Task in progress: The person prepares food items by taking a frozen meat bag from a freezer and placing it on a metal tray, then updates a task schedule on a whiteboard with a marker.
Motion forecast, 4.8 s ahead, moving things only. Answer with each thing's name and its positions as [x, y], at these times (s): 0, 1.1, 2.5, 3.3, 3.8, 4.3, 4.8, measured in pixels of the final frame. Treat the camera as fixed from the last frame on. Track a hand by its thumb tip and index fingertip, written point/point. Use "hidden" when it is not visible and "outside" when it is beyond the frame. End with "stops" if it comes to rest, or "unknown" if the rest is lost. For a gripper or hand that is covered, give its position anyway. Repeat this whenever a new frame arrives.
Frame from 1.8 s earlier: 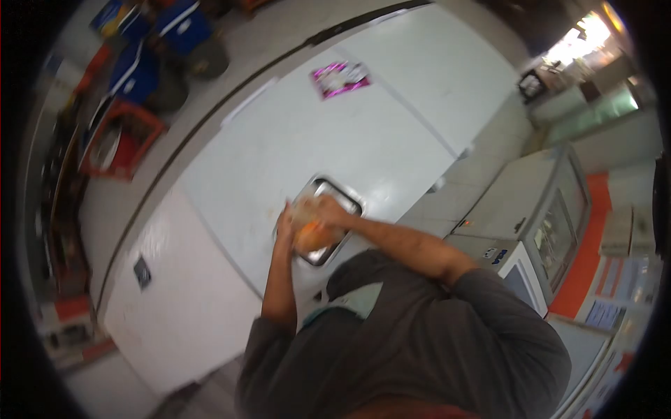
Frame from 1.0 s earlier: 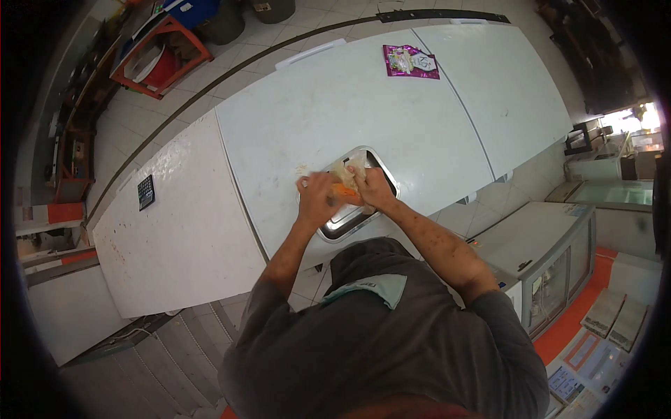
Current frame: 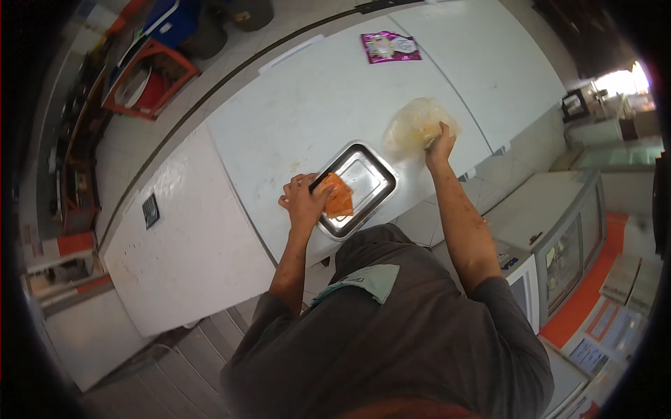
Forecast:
yellow-stained plastic bag: [417, 129] [425, 153] stops
orange marinated meat piece: [334, 196] hidden [348, 220] stops
clear plastic bag of frozen meat: hidden [392, 389] [467, 332] [341, 197] [338, 189] [311, 190] [283, 198]
clump of pink frozen meat pieces: hidden hidden hidden hidden hidden [364, 185] [379, 181]
left hand: [332, 193]/[317, 179] [437, 276]/[432, 267] [485, 263]/[472, 278] [302, 186]/[316, 186] [330, 192]/[321, 173] [284, 196]/[270, 183] [257, 230]/[257, 218]
right hand: [440, 121]/[436, 120] [408, 381]/[411, 388] [456, 392]/[461, 399] [352, 201]/[345, 177] [358, 189]/[347, 178] [378, 192]/[378, 183] [388, 179]/[392, 168]

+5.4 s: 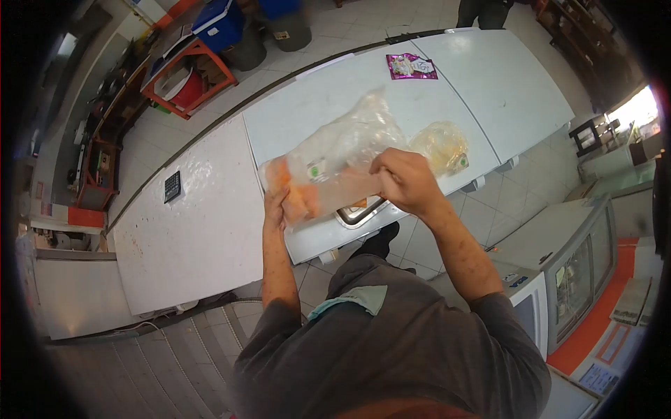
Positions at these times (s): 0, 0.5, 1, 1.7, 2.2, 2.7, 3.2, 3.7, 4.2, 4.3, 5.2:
yellow-stained plastic bag: [440, 148] [436, 152] [549, 221] [531, 236] [572, 159] [610, 144] [592, 93] [586, 63] [575, 39] [577, 35] [553, 3]
clear plastic bag of frozen meat: [333, 163] [370, 131] [500, 174] [542, 210] [566, 120] [606, 115] [583, 77] [580, 52] [570, 36] [569, 30] outside
white chest freezer lid: [571, 398] [571, 398] [571, 398] outside [556, 402] hidden hidden hidden hidden hidden hidden
left hand: [285, 186]/[287, 174] [324, 167]/[341, 163] [478, 188]/[489, 197] [515, 228]/[518, 240] [570, 143]/[573, 153] [607, 132]/[608, 140] [592, 93]/[594, 97] [587, 62]/[588, 66] [576, 39]/[577, 42] [577, 35]/[578, 38] [553, 1]/[554, 4]
right hand: [393, 167]/[383, 166] [446, 160]/[473, 153] [548, 241]/[563, 233] unknown

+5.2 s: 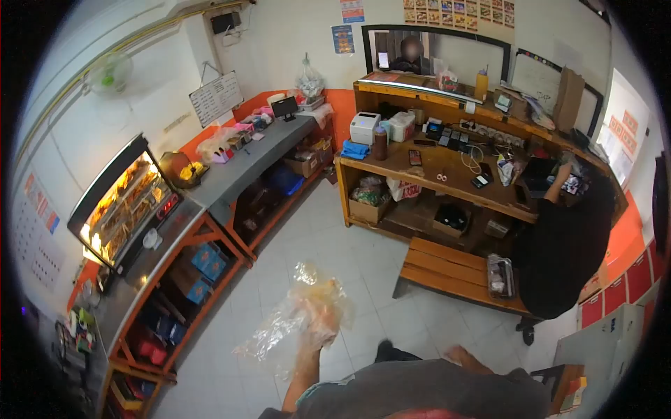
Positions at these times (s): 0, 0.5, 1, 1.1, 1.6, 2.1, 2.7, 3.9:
yellow-stained plastic bag: [320, 293] [299, 183] [305, 125] [308, 120] [318, 110] [307, 116] [288, 132] hidden
clear plastic bag of frozen meat: [283, 333] [279, 212] [289, 142] [295, 137] [304, 135] [299, 142] [279, 176] [281, 154]
takeaway bag with red and white boxes: [446, 78] [446, 78] [446, 78] [443, 79] [417, 70] [387, 67] [354, 62] hidden
left hand: [310, 310]/[322, 304] [293, 194]/[301, 192] [300, 131]/[305, 131] [303, 127]/[307, 127] [306, 129]/[308, 130] [304, 135]/[306, 135] [283, 166]/[288, 164] [277, 156]/[283, 154]
right hand: [444, 355]/[447, 356] [428, 229]/[428, 231] [444, 75]/[456, 72] [446, 73]/[457, 72] [420, 54]/[422, 55] [383, 52]/[384, 48] [302, 133]/[284, 126] [354, 176]/[355, 175]

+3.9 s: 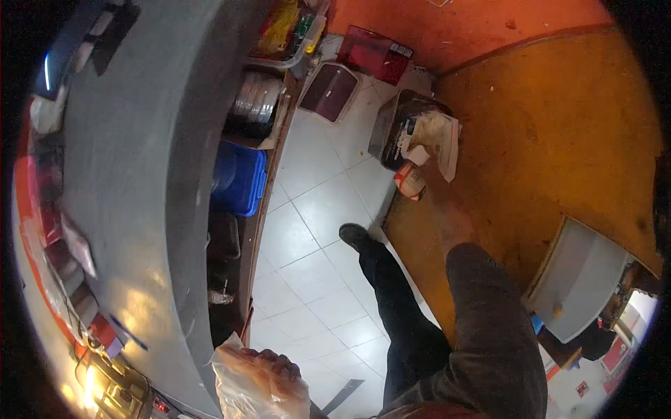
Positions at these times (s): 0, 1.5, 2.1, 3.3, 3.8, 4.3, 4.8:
clear plastic bag of frozen meat: [260, 384] outside outside outside outside outside outside
left hand: [240, 371]/[249, 354] outside outside outside outside outside outside
right hand: [420, 154]/[417, 143] outside outside outside outside outside outside

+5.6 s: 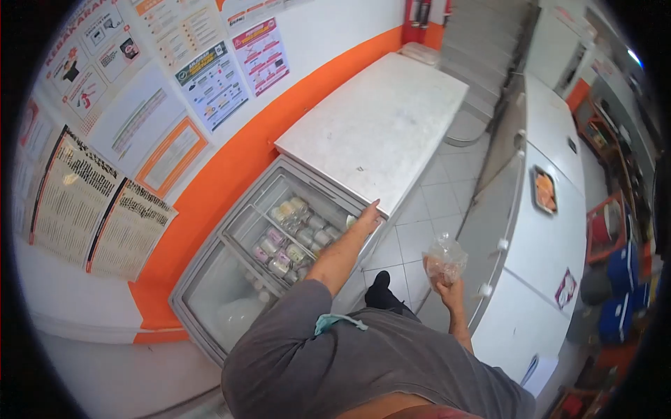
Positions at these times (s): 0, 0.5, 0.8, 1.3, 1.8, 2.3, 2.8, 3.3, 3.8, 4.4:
stainless steel tray: [544, 191] [544, 191] [544, 191] [544, 191] [544, 191] [544, 191] [541, 194] [517, 282] outside outside
orange marinated meat piece: [542, 182] [542, 182] [542, 182] [542, 182] [542, 182] [542, 182] [542, 182] [520, 265] [417, 416] outside
clear plastic bag of frozen meat: [445, 261] [465, 181] [452, 97] hidden hidden hidden hidden hidden hidden hidden
clump of pink frozen meat pieces: [546, 197] [546, 197] [546, 197] [546, 197] [546, 197] [546, 197] [546, 197] [521, 291] outside outside
white chest freezer lid: [375, 128] [388, 108] [389, 79] [388, 103] [414, 132] [414, 132] [414, 132] [414, 132] [414, 132] hidden
left hand: [380, 200]/[380, 205] [356, 174]/[367, 182] [324, 121]/[333, 125] [349, 169]/[359, 179] [383, 207]/[384, 213] [421, 238]/[422, 244] [380, 286]/[376, 290] [393, 305]/[387, 304] [405, 414]/[413, 406] outside
right hand: [439, 283]/[444, 268] [462, 177]/[460, 176] [455, 97]/[452, 103] [427, 213]/[425, 215] [532, 296]/[530, 297] [549, 268]/[545, 265] [541, 206]/[536, 208] [517, 311]/[516, 308] outside outside

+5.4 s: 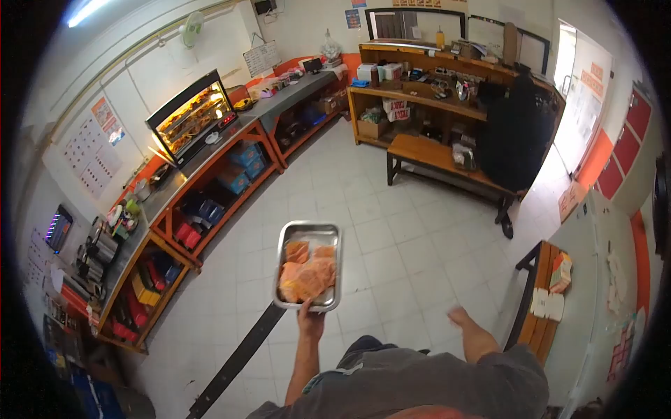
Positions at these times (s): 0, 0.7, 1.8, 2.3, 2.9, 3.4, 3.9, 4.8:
stainless steel tray: [308, 265] [318, 135] [322, 93] [318, 107] hidden hidden hidden hidden
orange marinated meat piece: [295, 283] [310, 140] [320, 94] [318, 107] hidden hidden hidden hidden
clump of pink frozen meat pieces: [313, 262] [321, 128] [323, 88] [317, 102] hidden hidden hidden hidden
left hand: [309, 301]/[310, 290] [318, 151]/[320, 150] [329, 97]/[329, 101] [332, 113]/[325, 118] [325, 111]/[318, 115] [326, 111]/[319, 116] [315, 101]/[314, 109] [292, 51]/[293, 53]
right hand: [448, 318]/[451, 318] [431, 256]/[433, 261] [333, 94]/[334, 94] [326, 104]/[325, 105] [321, 124]/[322, 126] [320, 129]/[320, 130] [341, 101]/[343, 106] [313, 51]/[313, 51]

